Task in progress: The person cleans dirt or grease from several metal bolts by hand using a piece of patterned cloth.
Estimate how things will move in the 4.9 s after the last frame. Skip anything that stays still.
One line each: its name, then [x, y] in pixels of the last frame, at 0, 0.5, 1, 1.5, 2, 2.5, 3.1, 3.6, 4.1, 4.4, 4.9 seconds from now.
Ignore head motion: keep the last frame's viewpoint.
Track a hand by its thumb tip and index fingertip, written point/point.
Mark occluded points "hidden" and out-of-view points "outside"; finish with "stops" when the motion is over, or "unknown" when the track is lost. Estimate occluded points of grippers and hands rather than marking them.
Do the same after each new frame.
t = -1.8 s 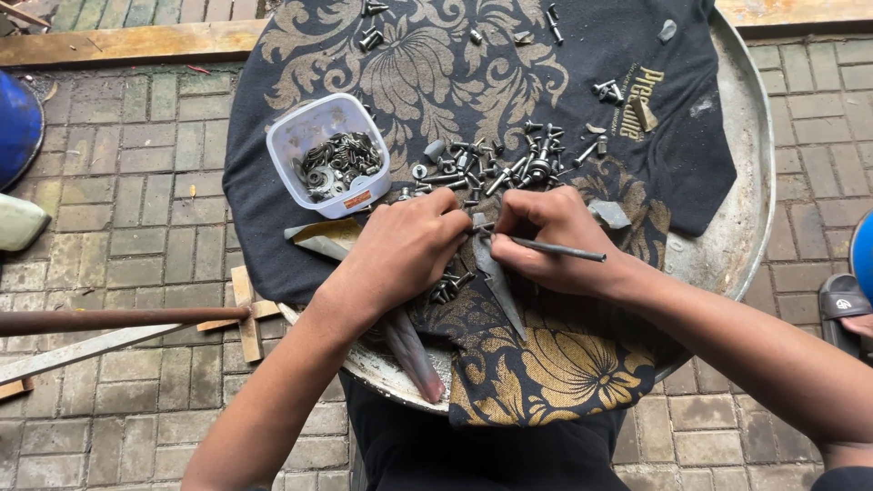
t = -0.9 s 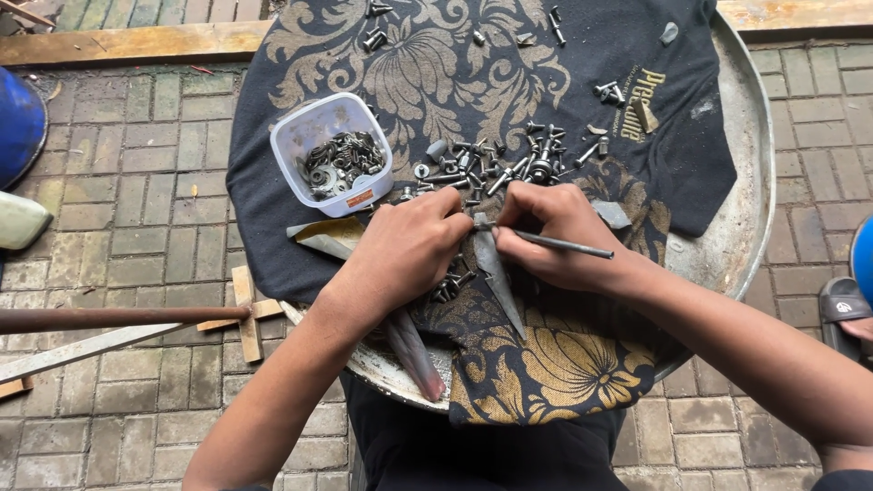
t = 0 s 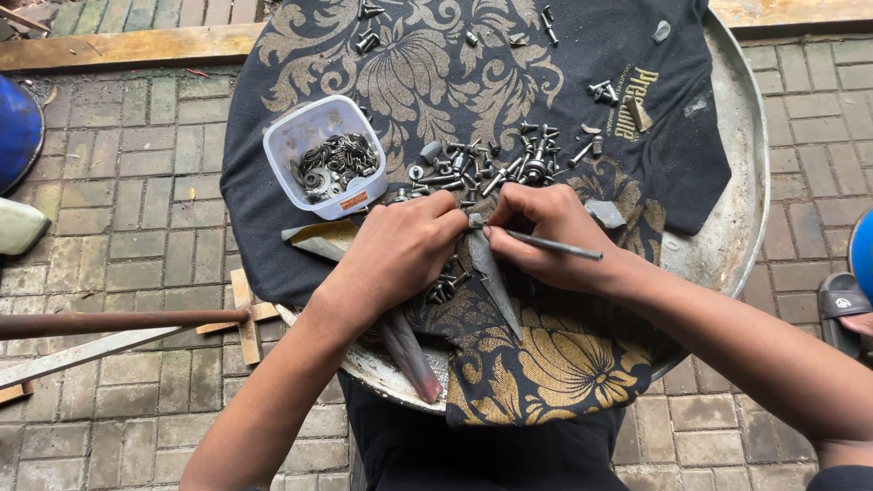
thin metal pick rod: [546, 244] [542, 246] [544, 247] [548, 243] [548, 239] [544, 232] [540, 256] [544, 254] [539, 253] [560, 233] [550, 241]
right hand: [485, 230]/[496, 230] [487, 234]/[497, 232] [489, 240]/[500, 237] [492, 236]/[502, 236] [489, 225]/[490, 225] [492, 219]/[496, 219] [485, 243]/[496, 242] [486, 238]/[498, 239] [486, 242]/[495, 241] [498, 217]/[499, 213] [497, 225]/[504, 226]

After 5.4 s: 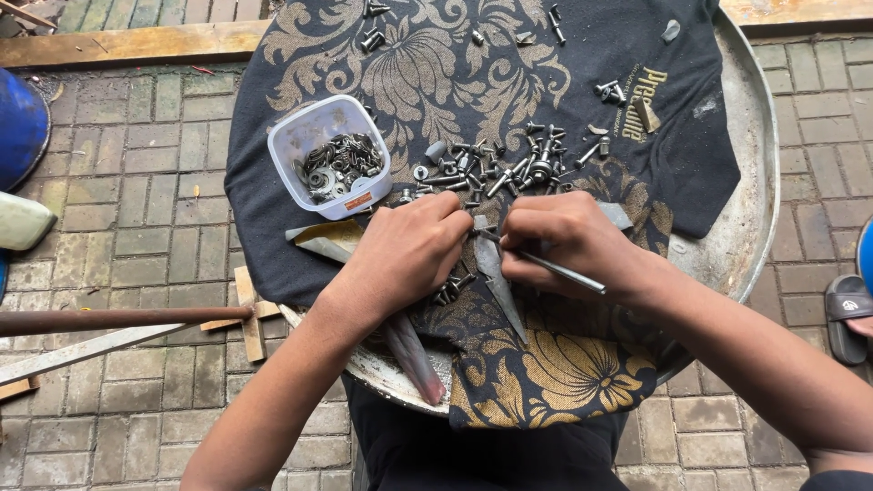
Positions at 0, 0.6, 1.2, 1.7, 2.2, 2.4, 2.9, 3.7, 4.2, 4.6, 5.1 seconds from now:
right hand: [493, 250]/[517, 255] [494, 259]/[516, 263] [494, 247]/[519, 254] [496, 256]/[520, 259] [499, 241]/[522, 247] [500, 240]/[522, 246] [500, 233]/[516, 238] [492, 246]/[515, 246] [495, 261]/[515, 266] [495, 245]/[520, 250] [494, 246]/[515, 250]

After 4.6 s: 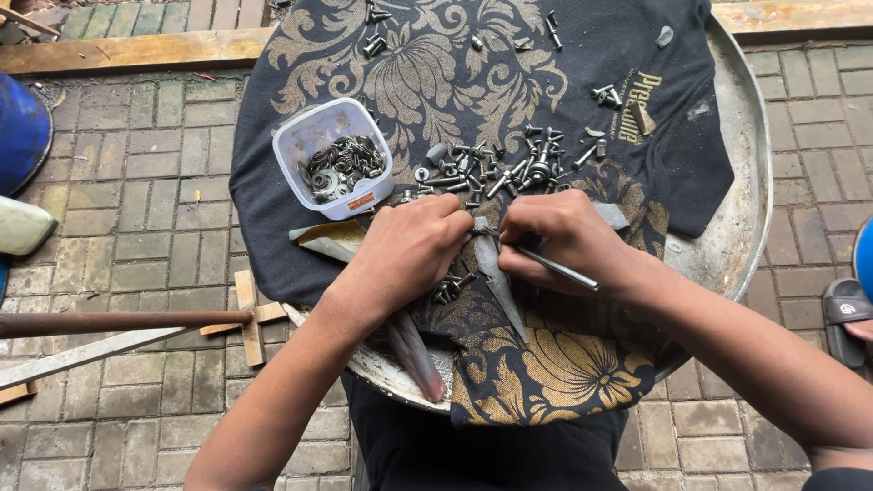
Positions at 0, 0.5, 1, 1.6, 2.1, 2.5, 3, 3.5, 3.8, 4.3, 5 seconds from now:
thin metal pick rod: [547, 263] [545, 262] [540, 261] [544, 262] [551, 256] [545, 248] [549, 244] [546, 243] [559, 239] [550, 244] [545, 258]
right hand: [493, 244]/[518, 249] [493, 245]/[514, 248] [490, 249]/[508, 254] [491, 243]/[510, 248] [493, 247]/[513, 252] [492, 234]/[512, 243] [495, 232]/[513, 239] [493, 232]/[516, 242] [502, 221]/[524, 226] [500, 237]/[514, 235] [492, 248]/[517, 255]

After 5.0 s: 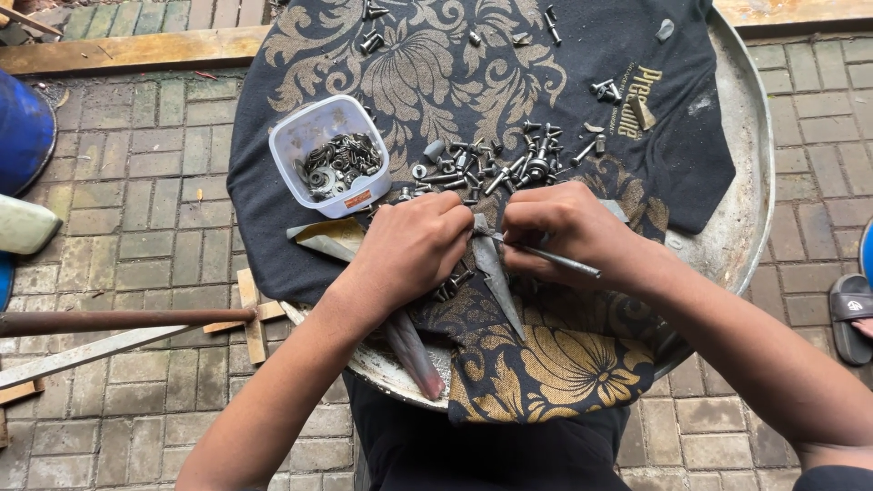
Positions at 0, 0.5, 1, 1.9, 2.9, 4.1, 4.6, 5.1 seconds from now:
thin metal pick rod: [546, 255] [543, 274] [549, 257] [550, 234] [546, 251] [546, 259] [554, 252] [556, 243]
right hand: [493, 245]/[517, 253] [503, 256]/[524, 262] [494, 239]/[525, 246] [498, 222]/[520, 234] [491, 242]/[522, 250] [492, 251]/[519, 254] [496, 245]/[523, 249] [504, 237]/[525, 246]

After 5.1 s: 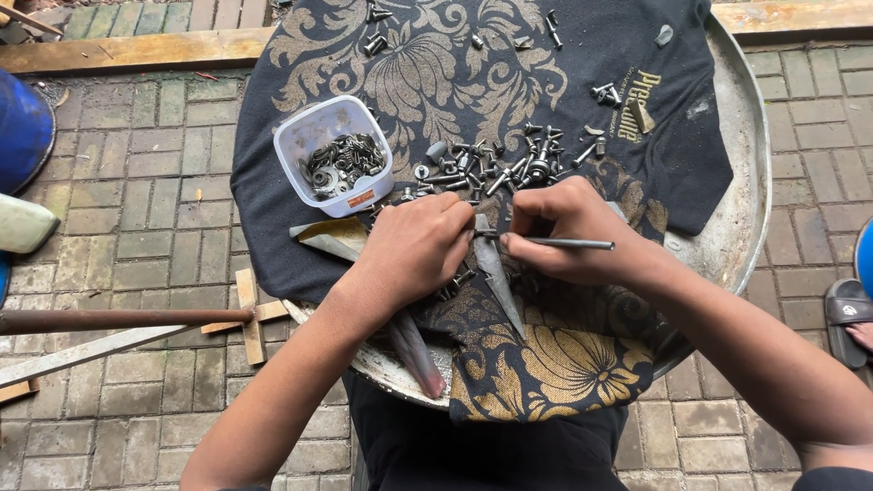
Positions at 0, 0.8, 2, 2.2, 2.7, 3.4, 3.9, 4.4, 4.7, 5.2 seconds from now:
thin metal pick rod: [557, 243] [550, 236] [549, 242] [552, 253] [548, 265] [555, 245] [548, 256] [552, 259] [549, 253] [542, 253]
right hand: [504, 236]/[526, 246] [506, 214]/[531, 226] [499, 224]/[527, 235] [498, 230]/[523, 243] [492, 245]/[526, 253] [501, 223]/[538, 233] [499, 230]/[533, 241] [499, 234]/[531, 243] [496, 232]/[506, 238] [492, 251]/[502, 250]

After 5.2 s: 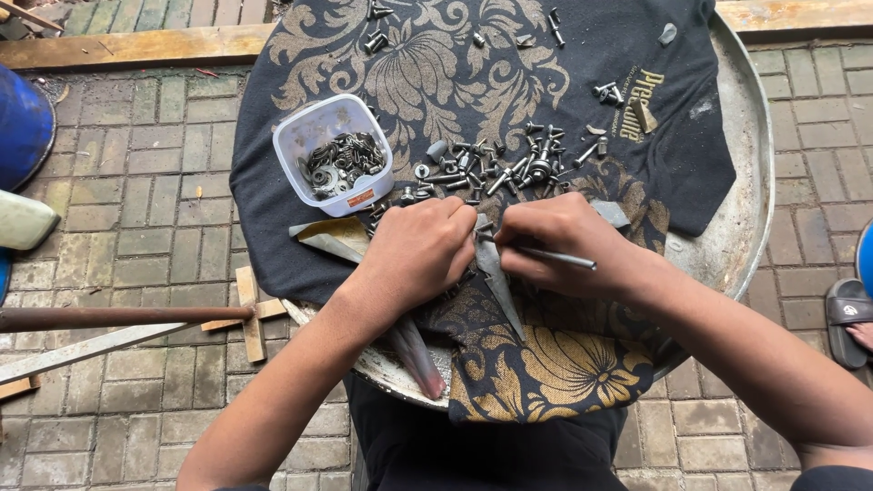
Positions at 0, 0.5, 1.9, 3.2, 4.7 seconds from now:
right hand: [494, 251]/[504, 251] [498, 239]/[510, 241] [503, 241]/[506, 239] [500, 231]/[508, 232] [501, 240]/[519, 246]

